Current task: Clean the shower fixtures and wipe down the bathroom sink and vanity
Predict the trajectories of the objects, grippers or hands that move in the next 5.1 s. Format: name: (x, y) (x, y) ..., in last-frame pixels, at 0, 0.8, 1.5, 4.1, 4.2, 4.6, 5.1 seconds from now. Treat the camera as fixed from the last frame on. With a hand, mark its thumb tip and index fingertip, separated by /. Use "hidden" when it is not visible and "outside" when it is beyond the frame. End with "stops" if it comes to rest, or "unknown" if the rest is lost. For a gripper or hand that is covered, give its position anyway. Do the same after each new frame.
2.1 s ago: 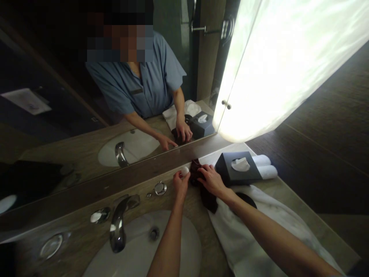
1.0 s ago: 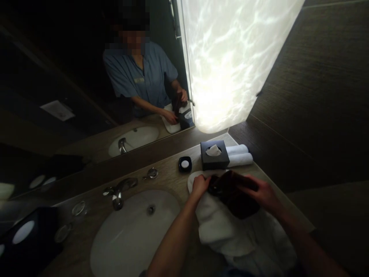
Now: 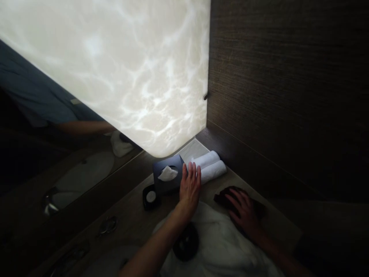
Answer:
dark brown cleaning cloth: (238, 202) (221, 188) (244, 211) hidden hidden (262, 276) outside
round black dish: (186, 242) (186, 242) (186, 242) (186, 242) (186, 242) (188, 233) (190, 229)
pair of rolled white hand towels: (209, 167) (211, 159) (211, 174) stops
left hand: (198, 179)/(202, 167) (208, 167)/(210, 148) (158, 177)/(147, 172) unknown
right hand: (230, 208)/(226, 196) (228, 187)/(225, 178) (237, 214)/(228, 206) unknown

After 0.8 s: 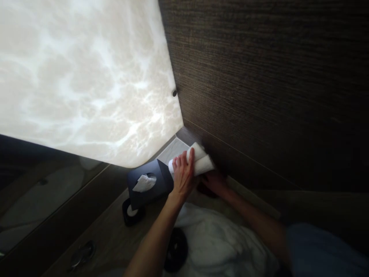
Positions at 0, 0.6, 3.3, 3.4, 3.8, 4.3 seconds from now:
dark brown cleaning cloth: (208, 187) (231, 206) hidden hidden (250, 268) outside
round black dish: (175, 249) (175, 249) (175, 249) (175, 249) (176, 242) (179, 236)
pair of rolled white hand towels: (193, 160) (195, 175) stops
left hand: (191, 169)/(191, 149) (136, 190)/(123, 185) unknown
right hand: (214, 185)/(210, 176) (224, 211)/(215, 204) unknown

